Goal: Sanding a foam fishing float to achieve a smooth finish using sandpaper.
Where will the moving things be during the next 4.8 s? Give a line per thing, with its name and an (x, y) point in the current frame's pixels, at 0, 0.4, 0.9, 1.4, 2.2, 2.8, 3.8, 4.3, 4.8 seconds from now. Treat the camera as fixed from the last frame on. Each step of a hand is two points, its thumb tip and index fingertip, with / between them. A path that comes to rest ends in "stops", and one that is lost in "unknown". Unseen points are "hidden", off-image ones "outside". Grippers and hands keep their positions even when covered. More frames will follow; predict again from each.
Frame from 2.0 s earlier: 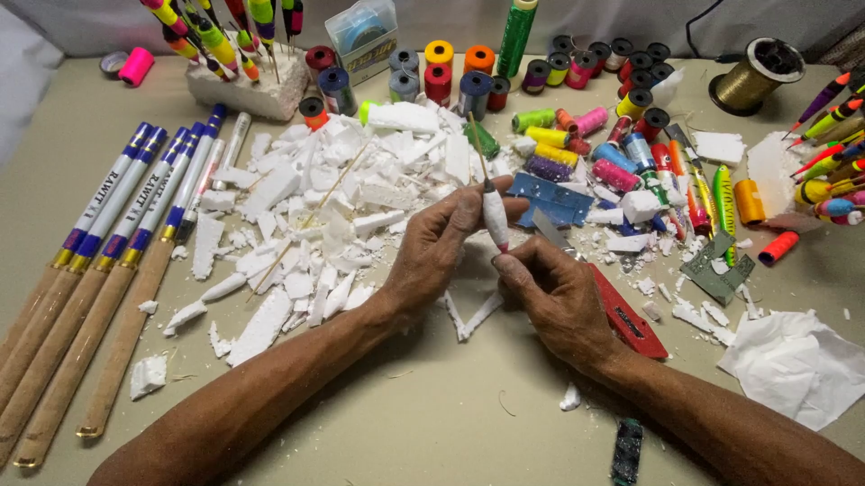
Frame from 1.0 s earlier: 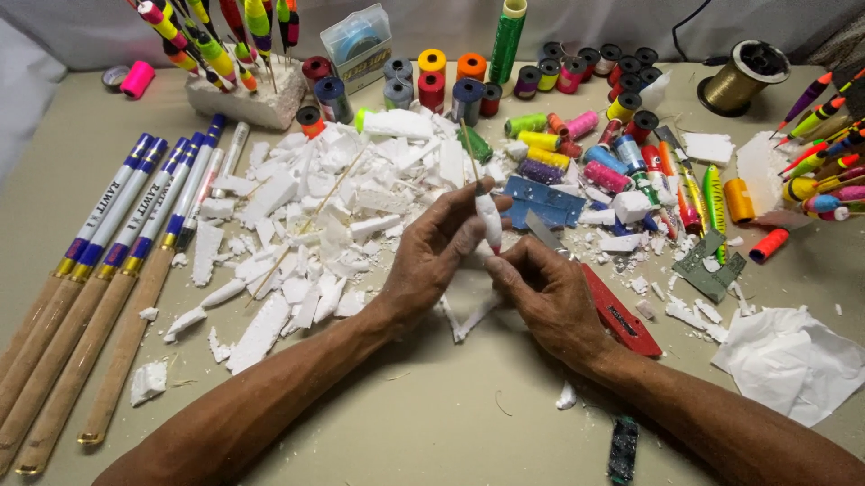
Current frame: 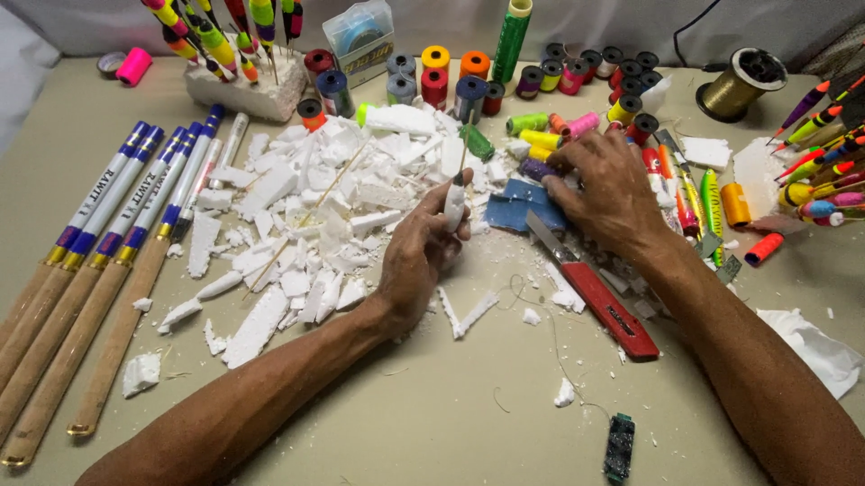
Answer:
white foam fishing float on a wooden stem: (454, 205) (456, 204) (459, 202) (460, 207) (456, 209) (434, 194) (329, 42) (352, 32) (356, 25)
purple thread spool: (537, 169) (546, 175) (564, 150) (592, 145) (672, 69) (641, 119) (771, 118) (658, 119) (556, 152)
left hand: (444, 224)/(466, 178) (447, 219)/(463, 172) (449, 219)/(468, 175) (448, 221)/(471, 180) (439, 209)/(478, 183) (493, 203)/(478, 152) (401, 49)/(380, 54) (407, 56)/(391, 53) (438, 48)/(432, 50)
right hand: (550, 181)/(553, 165) (546, 191)/(553, 158) (559, 181)/(561, 141) (614, 137)/(580, 116) (632, 72)/(651, 27) (595, 128)/(598, 81) (756, 109)/(748, 116) (640, 121)/(649, 99) (544, 143)/(546, 134)

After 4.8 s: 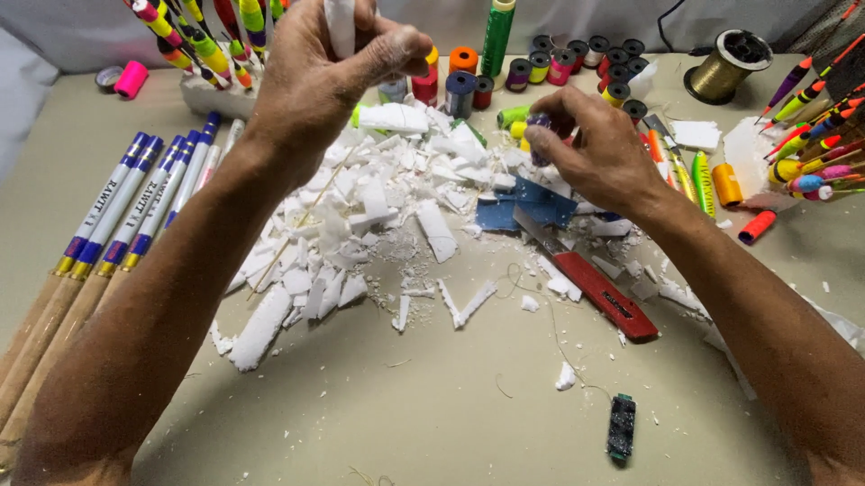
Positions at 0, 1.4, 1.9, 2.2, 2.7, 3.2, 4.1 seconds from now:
white foam fishing float on a wooden stem: (339, 23) (388, 145) (432, 181) (419, 175) (467, 193) (496, 202) (505, 215)
purple thread spool: (541, 138) (525, 291) stops
left hand: (418, 41)/(414, 44) (444, 172)/(407, 175) (482, 213)/(447, 217) (471, 209)/(436, 204) (458, 183)/(502, 195) (477, 208)/(512, 188) (497, 227)/(512, 218)
right hand: (530, 132)/(533, 122) (607, 135)/(605, 144) (493, 246)/(482, 236) (544, 204)/(541, 203) (538, 243)/(532, 223) (521, 229)/(523, 218) (524, 216)/(524, 203)

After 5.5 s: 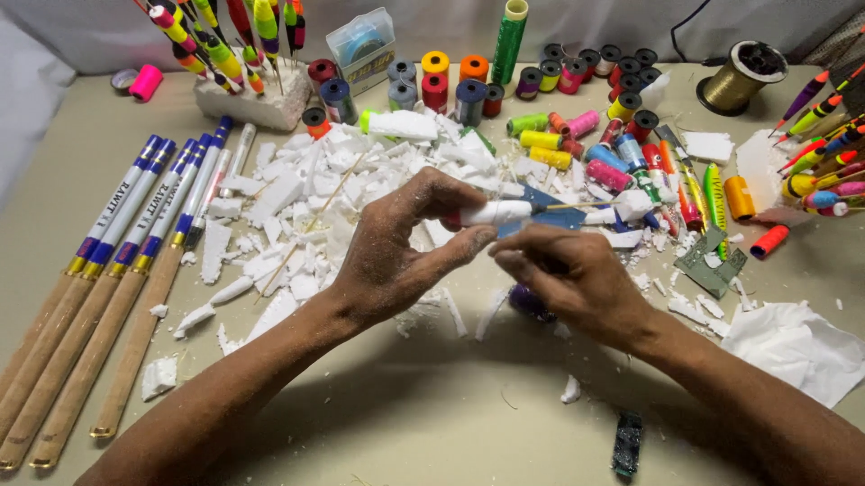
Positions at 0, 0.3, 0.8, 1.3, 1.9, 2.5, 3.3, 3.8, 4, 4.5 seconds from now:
white foam fishing float on a wooden stem: (495, 212) (486, 215) (528, 280) (514, 259) (488, 280) (478, 276) (476, 207) (518, 284) (518, 267) (491, 235)
left hand: (488, 232)/(477, 205) (486, 235)/(477, 212) (516, 296)/(523, 267) (501, 273)/(505, 247) (486, 294)/(485, 277) (476, 290)/(476, 278) (477, 221)/(464, 206) (506, 292)/(516, 272) (504, 278)/(511, 255) (484, 246)/(483, 228)
right hand: (501, 260)/(489, 257) (503, 288)/(503, 278) (557, 229)/(548, 211) (525, 248)/(512, 242) (552, 219)/(541, 202) (561, 198)/(546, 191) (515, 286)/(504, 272) (554, 220)/(544, 202) (536, 228)/(522, 225) (530, 275)/(516, 254)

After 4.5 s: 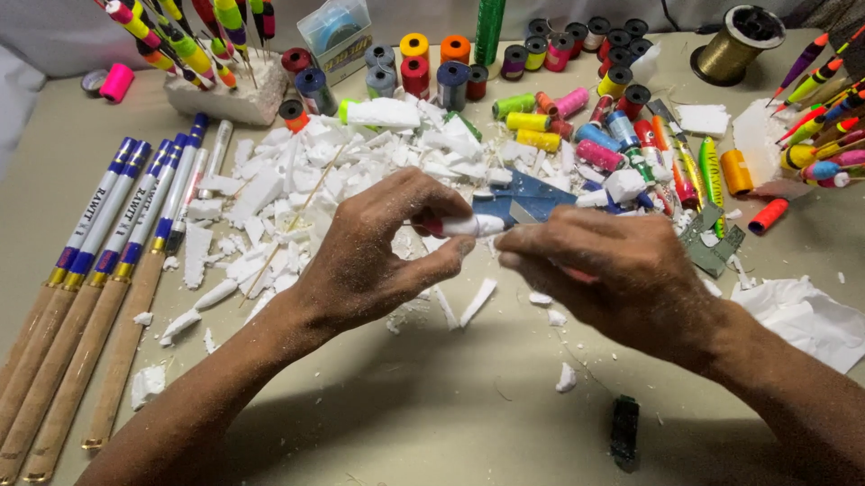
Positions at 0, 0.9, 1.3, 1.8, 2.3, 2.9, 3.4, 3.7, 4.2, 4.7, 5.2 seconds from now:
white foam fishing float on a wooden stem: (472, 225) (472, 221) (495, 254) (471, 209) (474, 210) (474, 216) (468, 211) (441, 181) (476, 230) (453, 201) (439, 187)
left hand: (464, 238)/(463, 219) (469, 235)/(464, 214) (482, 268)/(488, 244) (457, 231)/(462, 208) (473, 225)/(463, 210) (474, 233)/(464, 209) (465, 230)/(455, 202) (442, 195)/(431, 177) (471, 246)/(467, 219) (454, 215)/(443, 197) (439, 201)/(426, 180)
right hand: (513, 266)/(498, 245) (505, 274)/(495, 258) (521, 214)/(507, 209) (490, 281)/(481, 270) (508, 263)/(505, 252) (569, 211)/(559, 209) (580, 154)/(574, 153) (594, 129)/(602, 156) (488, 266)/(459, 217) (539, 216)/(528, 209) (540, 214)/(529, 206)

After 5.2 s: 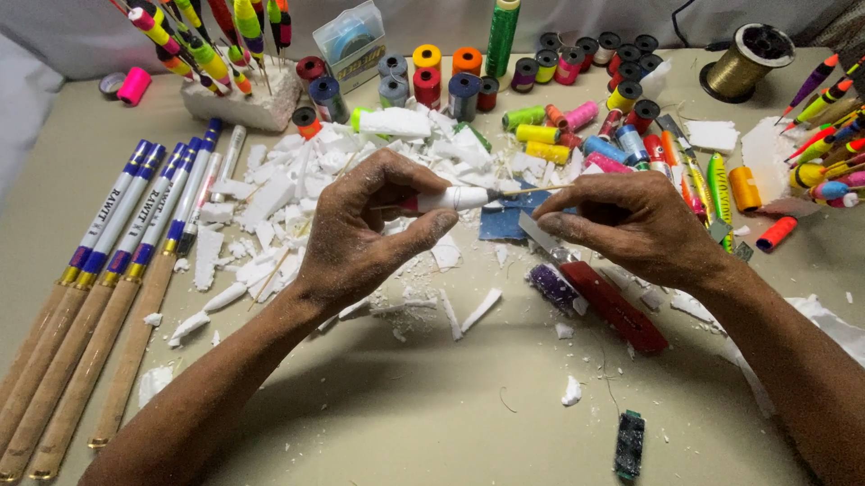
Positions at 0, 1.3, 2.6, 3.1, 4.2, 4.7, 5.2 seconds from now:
white foam fishing float on a wooden stem: (453, 200) (509, 289) (491, 256) (501, 273) (488, 226) (481, 214) (481, 223)
left hand: (452, 213)/(440, 193) (500, 300)/(505, 278) (481, 272)/(484, 237) (491, 284)/(496, 262) (481, 248)/(485, 210) (474, 235)/(474, 202) (481, 237)/(472, 217)
right hand: (550, 228)/(539, 220) (556, 192)/(543, 181) (531, 243)/(519, 250) (537, 245)/(522, 244) (514, 239)/(497, 226) (503, 248)/(487, 244) (507, 283)/(498, 272)

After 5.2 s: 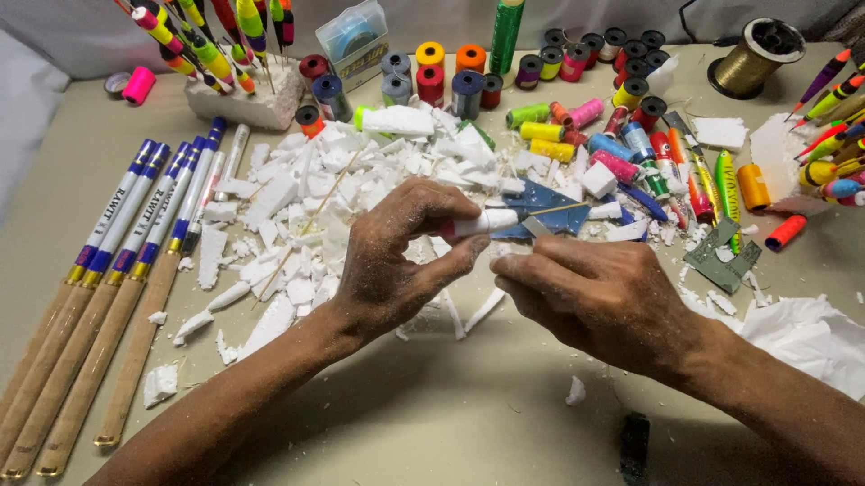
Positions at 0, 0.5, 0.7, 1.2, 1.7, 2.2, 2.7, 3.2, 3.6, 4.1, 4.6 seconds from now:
white foam fishing float on a wooden stem: (484, 221) (513, 270) (516, 275) (484, 222) (491, 243) (510, 264) (484, 231) (500, 262) (478, 245) (500, 270) (475, 223)
left hand: (484, 236)/(475, 216) (506, 284)/(507, 255) (509, 289)/(509, 259) (480, 242)/(473, 209) (487, 254)/(489, 236) (499, 281)/(503, 250) (480, 245)/(479, 226) (488, 276)/(500, 256) (468, 254)/(480, 242) (489, 283)/(496, 256) (465, 232)/(466, 215)
right hand: (510, 283)/(502, 271) (553, 227)/(534, 208) (543, 215)/(530, 200) (497, 277)/(477, 270) (533, 268)/(521, 243) (533, 225)/(518, 215) (506, 304)/(496, 293) (537, 242)/(520, 222) (541, 250)/(520, 237) (522, 243)/(509, 227) (498, 299)/(485, 284)

